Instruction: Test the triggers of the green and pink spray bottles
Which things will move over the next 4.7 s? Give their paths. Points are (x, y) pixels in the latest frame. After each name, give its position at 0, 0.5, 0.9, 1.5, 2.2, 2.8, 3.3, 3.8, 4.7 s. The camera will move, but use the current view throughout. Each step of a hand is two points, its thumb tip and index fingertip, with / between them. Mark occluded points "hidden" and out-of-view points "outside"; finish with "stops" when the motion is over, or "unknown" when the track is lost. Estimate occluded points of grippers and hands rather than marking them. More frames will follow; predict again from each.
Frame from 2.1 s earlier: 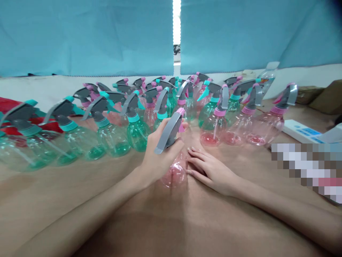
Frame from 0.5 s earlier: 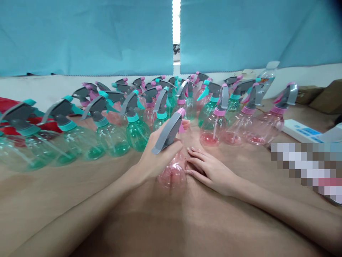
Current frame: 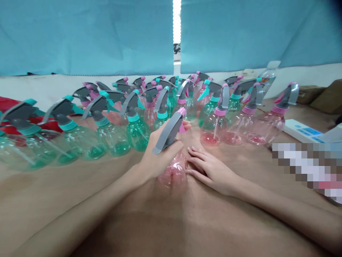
pink spray bottle with grey trigger head: (172, 156) (172, 156) (172, 156) (172, 157) (172, 156) (179, 160) (191, 131) (189, 123) (189, 122)
pink spray bottle with grey trigger head: (216, 121) (216, 121) (216, 121) (216, 121) (216, 121) (216, 121) (216, 121) (216, 121) (225, 119)
left hand: (179, 144)/(189, 126) (179, 143)/(189, 126) (180, 143)/(189, 127) (182, 142)/(185, 139) (180, 142)/(187, 130) (197, 153)/(185, 119) (159, 186)/(163, 173) (165, 171)/(168, 165) (212, 153)/(216, 151)
right hand: (189, 172)/(185, 161) (189, 172)/(184, 162) (189, 172)/(184, 162) (189, 172)/(184, 160) (194, 172)/(185, 156) (173, 183)/(180, 155) (190, 142)/(195, 119) (190, 135)/(193, 116) (209, 121)/(217, 112)

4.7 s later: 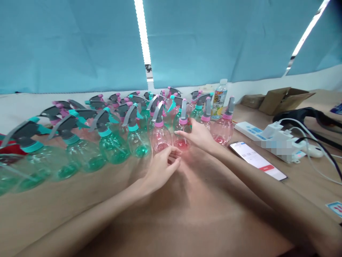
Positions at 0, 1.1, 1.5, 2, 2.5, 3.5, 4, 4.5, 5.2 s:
pink spray bottle with grey trigger head: (183, 130) (120, 188) (98, 181) (94, 177) (99, 173) (101, 172) (101, 173) (96, 175) (99, 172)
left hand: (178, 159)/(182, 157) (144, 163)/(147, 145) (131, 163)/(137, 147) (129, 164)/(135, 155) (129, 160)/(132, 152) (132, 159)/(135, 143) (132, 158)/(136, 144) (128, 162)/(131, 154) (128, 159)/(132, 149)
right hand: (177, 131)/(185, 123) (127, 219)/(138, 165) (156, 194)/(153, 165) (163, 193)/(161, 169) (164, 189)/(160, 170) (164, 186)/(159, 170) stops

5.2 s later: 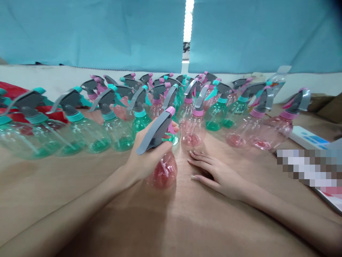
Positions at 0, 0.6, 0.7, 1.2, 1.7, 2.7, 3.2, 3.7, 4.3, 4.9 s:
pink spray bottle with grey trigger head: (161, 152) (162, 152) (162, 152) (162, 152) (162, 152) (162, 153) (164, 156) (166, 158) stops

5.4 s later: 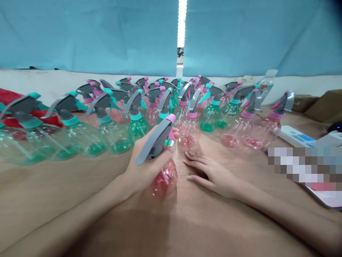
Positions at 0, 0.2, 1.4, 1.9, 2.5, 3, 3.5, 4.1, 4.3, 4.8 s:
pink spray bottle with grey trigger head: (161, 160) (161, 160) (162, 162) (164, 160) (173, 157) stops
left hand: (171, 148)/(177, 135) (172, 148)/(177, 133) (172, 149)/(173, 147) (170, 146)/(173, 140) (178, 143)/(177, 143) (179, 144)/(185, 128) (181, 144)/(185, 134) (182, 144)/(184, 134) (182, 143)/(185, 131) (183, 143)/(185, 129)

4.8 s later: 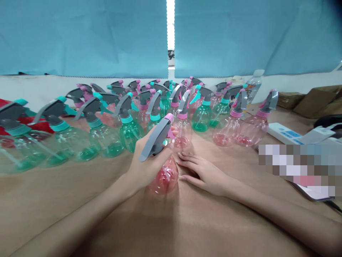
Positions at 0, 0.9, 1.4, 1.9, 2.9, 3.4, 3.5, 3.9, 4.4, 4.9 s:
pink spray bottle with grey trigger head: (162, 158) (161, 160) (160, 162) (160, 162) (161, 161) (160, 161) (161, 161) (160, 164) (159, 165) (161, 162)

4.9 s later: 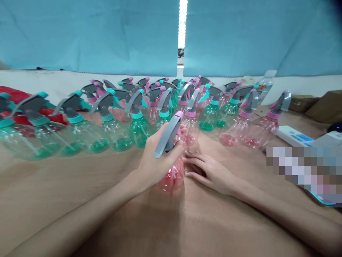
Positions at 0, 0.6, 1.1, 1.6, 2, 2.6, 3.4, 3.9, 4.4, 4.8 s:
pink spray bottle with grey trigger head: (171, 156) (170, 156) (171, 156) (169, 157) (170, 158) (173, 158) (173, 157) (175, 161) (216, 154) (222, 148)
left hand: (181, 142)/(185, 133) (182, 143)/(184, 135) (182, 143)/(185, 132) (182, 143)/(184, 136) (181, 143)/(185, 133) (184, 143)/(186, 135) (184, 143)/(186, 135) (189, 142)/(190, 134) (235, 139)/(232, 128) (243, 137)/(236, 118)
right hand: (189, 173)/(183, 161) (171, 195)/(163, 175) (168, 205)/(162, 181) (173, 202)/(168, 174) (169, 211)/(168, 176) (167, 225)/(164, 185) (159, 236)/(158, 188) (182, 213)/(182, 185) (209, 172)/(217, 141) (219, 163)/(224, 148)

